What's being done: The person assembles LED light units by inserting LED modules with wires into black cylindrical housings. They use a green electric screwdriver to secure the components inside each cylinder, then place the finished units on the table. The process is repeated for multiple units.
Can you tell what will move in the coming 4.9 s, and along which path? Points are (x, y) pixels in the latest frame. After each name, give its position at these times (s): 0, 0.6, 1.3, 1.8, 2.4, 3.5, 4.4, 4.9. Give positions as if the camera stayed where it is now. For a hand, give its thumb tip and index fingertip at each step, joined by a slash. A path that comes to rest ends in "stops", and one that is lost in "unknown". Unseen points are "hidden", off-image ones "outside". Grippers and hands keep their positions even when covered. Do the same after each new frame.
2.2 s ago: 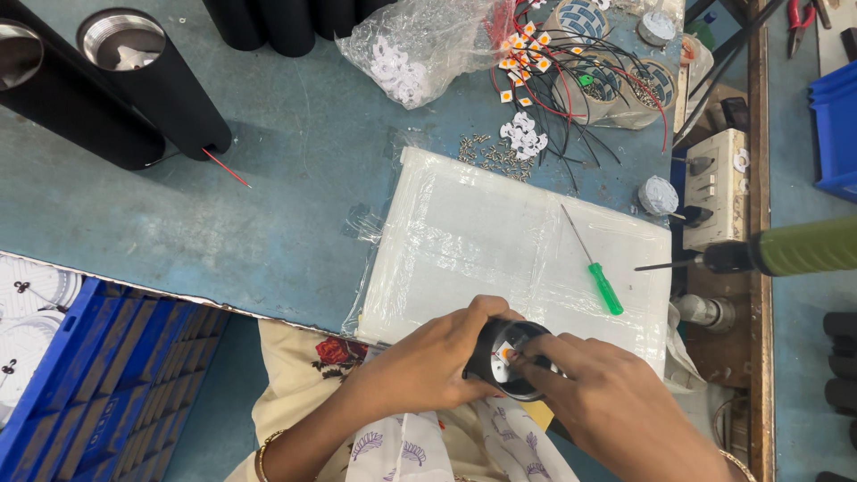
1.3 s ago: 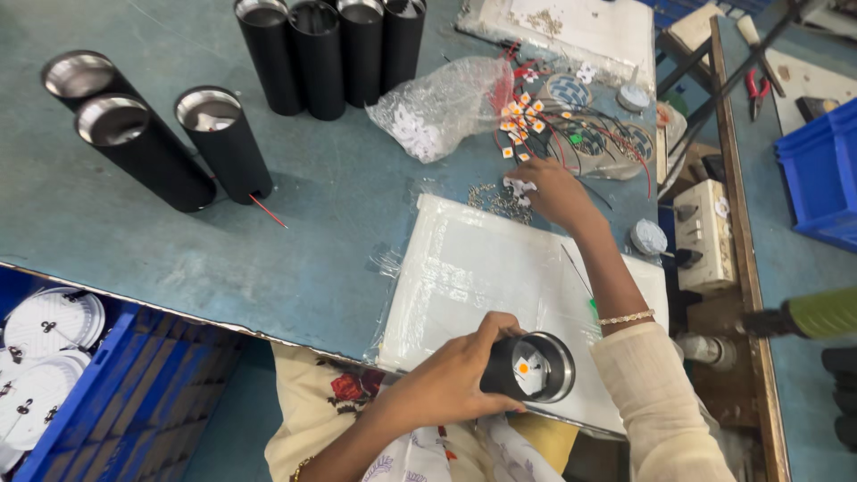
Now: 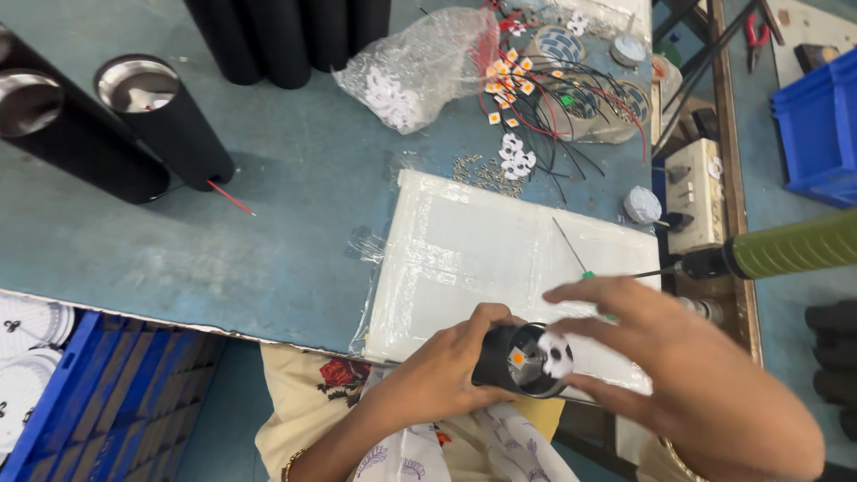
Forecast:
black cylindrical housing with LED: (518, 359) (516, 364) (522, 357) (526, 357) (524, 359) (526, 360) (536, 376) (534, 367)
white plastic LED holder: (554, 353) (528, 364) (529, 355) (534, 350) (533, 351) (533, 350) hidden hidden
left hand: (518, 401)/(509, 317) (524, 405)/(513, 319) (504, 391)/(520, 360) (501, 369)/(507, 353) (504, 372)/(515, 352) (501, 371)/(518, 350) (503, 370)/(528, 332) (494, 382)/(516, 337)
right hand: (567, 383)/(553, 333) (542, 383)/(523, 343) (514, 301)/(505, 297) (517, 300)/(506, 294) (515, 303)/(506, 292) (513, 302)/(505, 293) (514, 313)/(511, 293) (517, 306)/(512, 291)

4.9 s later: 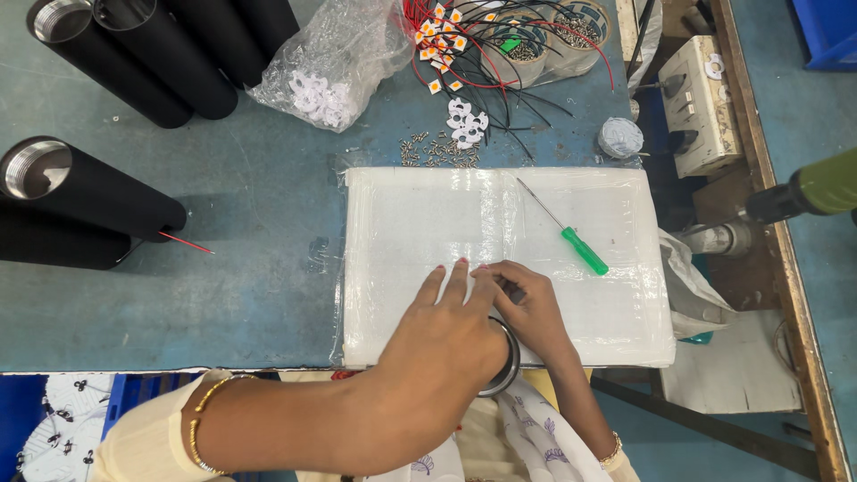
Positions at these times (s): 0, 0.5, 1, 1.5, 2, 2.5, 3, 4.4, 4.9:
black cylindrical housing with LED: (501, 353) (484, 353) (488, 356) (491, 346) (503, 338) (506, 338) (486, 342) (490, 336) (492, 334)
green electric screwdriver: (817, 189) (817, 189) (817, 189) (817, 189) (817, 189) (817, 189) (817, 189) (817, 189) outside
left hand: (444, 385)/(462, 333) (467, 429)/(478, 354) (460, 394)/(453, 366) (467, 370)/(455, 351) (482, 383)/(467, 348) (485, 382)/(471, 348) (477, 381)/(460, 352) (478, 382)/(463, 347) (472, 374)/(461, 346)
right hand: (485, 286)/(478, 271) (484, 282)/(478, 273) (489, 280)/(479, 273) (490, 271)/(481, 265) (447, 149)/(443, 142) (434, 142)/(433, 138) (499, 258)/(494, 249) (626, 256)/(631, 251) outside

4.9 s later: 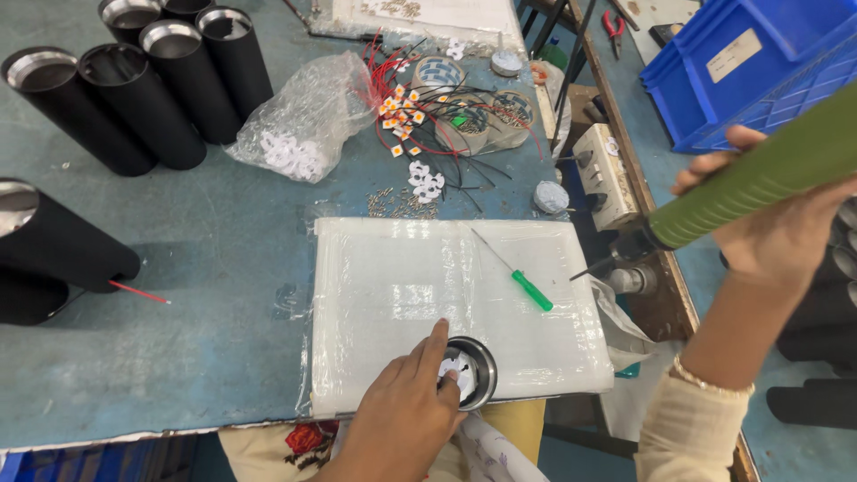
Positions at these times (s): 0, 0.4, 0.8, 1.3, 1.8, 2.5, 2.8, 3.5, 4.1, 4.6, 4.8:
black cylindrical housing with LED: (466, 372) (472, 372) (475, 375) (476, 373) (477, 374) (477, 371) (468, 363) (441, 341) stops
white plastic LED holder: (458, 375) (461, 371) (463, 376) (463, 374) (464, 376) (465, 374) (456, 370) (442, 343) stops
green electric screwdriver: (757, 177) (684, 278) (614, 328) (610, 315) (615, 311) (608, 281) (668, 334) (718, 350) (464, 72) (480, 80) (488, 78)
left hand: (454, 405)/(443, 380) (438, 410)/(437, 381) (437, 414)/(434, 388) (436, 410)/(434, 382) (437, 408)/(435, 384) (434, 410)/(438, 379) (454, 418)/(441, 380) (361, 205)/(360, 204) (352, 203)/(353, 197) (364, 208)/(362, 202) (379, 217)/(376, 198)
right hand: outside/(734, 150) (775, 228)/(766, 258) (730, 313)/(700, 324) (725, 352)/(620, 317) (745, 346)/(610, 313) (749, 318)/(558, 292) (795, 312)/(756, 335) (824, 321)/(750, 316) (489, 114)/(413, 108) (510, 114)/(433, 109) (526, 110)/(443, 103)

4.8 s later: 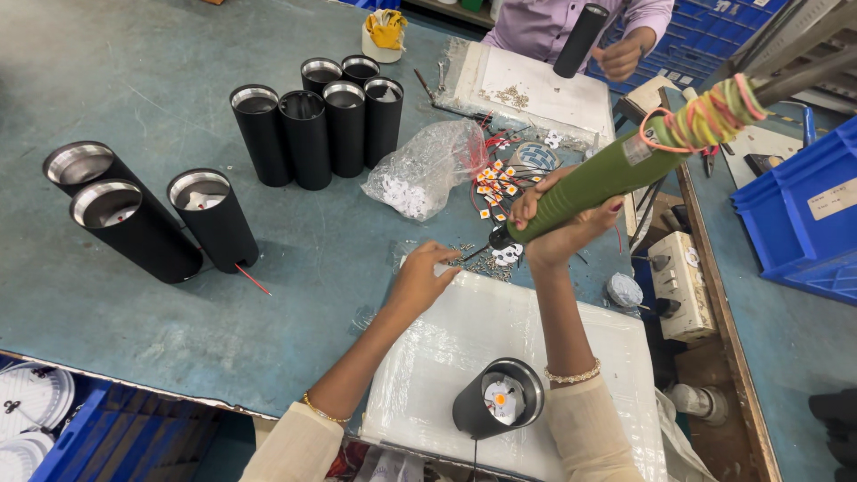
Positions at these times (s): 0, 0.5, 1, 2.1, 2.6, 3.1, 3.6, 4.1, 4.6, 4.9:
green electric screwdriver: (600, 178) (611, 179) (618, 179) (780, 306) (642, 235) (682, 227) (687, 233) stops
left hand: (458, 271)/(459, 254) (463, 273)/(464, 264) (466, 274)/(462, 268) (456, 287)/(457, 272) (466, 288)/(467, 285) (472, 286)/(471, 271) (473, 287)/(472, 273) (473, 288)/(472, 276) stops
right hand: (627, 209)/(549, 188) (643, 221)/(548, 199) (653, 222)/(554, 203) outside/(723, 315) (682, 272)/(581, 237) (729, 277)/(613, 231) (735, 286)/(612, 237) (734, 281)/(616, 237) (739, 284)/(626, 236) (737, 283)/(620, 243)

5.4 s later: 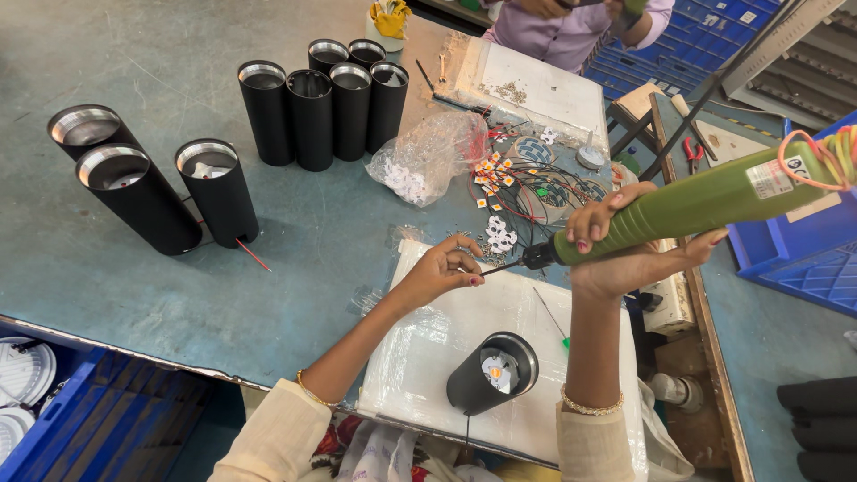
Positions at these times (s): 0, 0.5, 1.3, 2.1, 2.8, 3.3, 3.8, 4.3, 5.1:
black cylindrical housing with LED: (491, 374) (491, 374) (500, 377) (507, 393) (510, 391) (511, 390) (510, 388) (509, 389) (497, 388)
green electric screwdriver: (683, 206) (688, 209) (772, 410) (683, 393) (653, 383) (632, 362) (639, 368) (641, 358) (641, 316)
left hand: (477, 280)/(478, 257) (481, 289)/(478, 258) (495, 418)/(506, 373) (479, 420)/(482, 391) (467, 408)/(474, 384) (469, 406)/(475, 386) (470, 410)/(471, 393) (479, 425)/(478, 394) (504, 429)/(478, 351)
right hand: (724, 251)/(614, 220) (730, 252)/(618, 226) outside (751, 384)/(739, 386) (716, 379)/(695, 385) (650, 377)/(646, 362) (678, 360)/(656, 353) (680, 373)/(662, 352) (652, 314)/(638, 296)

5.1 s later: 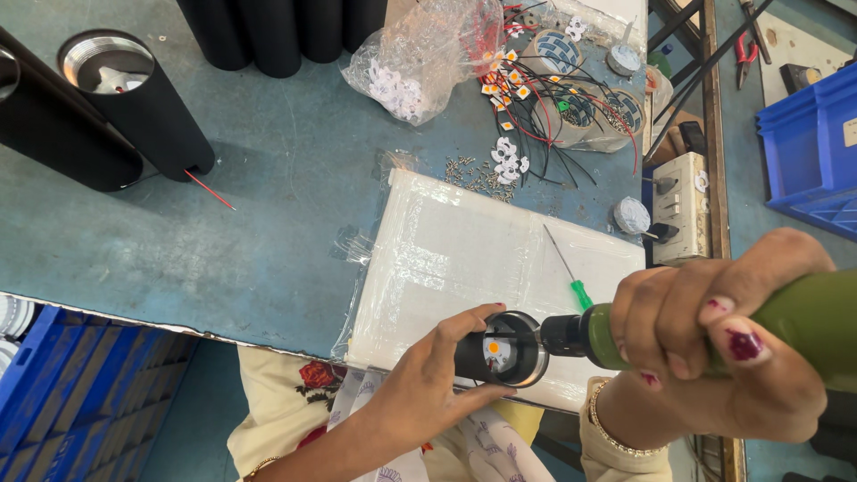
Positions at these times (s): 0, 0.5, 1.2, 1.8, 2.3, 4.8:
black cylindrical housing with LED: (501, 351) (501, 353) (475, 329) (137, 159) (126, 160) (126, 160)
white plastic LED holder: (495, 352) (497, 354) (475, 339) (98, 159) (67, 128) hidden
green electric screwdriver: (730, 332) (721, 319) (728, 334) hidden hidden outside
black cylindrical housing: (214, 32) (214, 32) (214, 32) (214, 32) (214, 32) (573, 351)
left hand: (508, 398)/(483, 316) (509, 402)/(499, 306) (496, 383)/(477, 293) (160, 161)/(31, 123) (259, 70)/(212, 7) unknown
right hand: (746, 331)/(732, 306) (678, 303)/(678, 293) (849, 258)/(831, 236) (634, 225)/(654, 215) (541, 304)/(572, 291) (478, 364)/(521, 309)

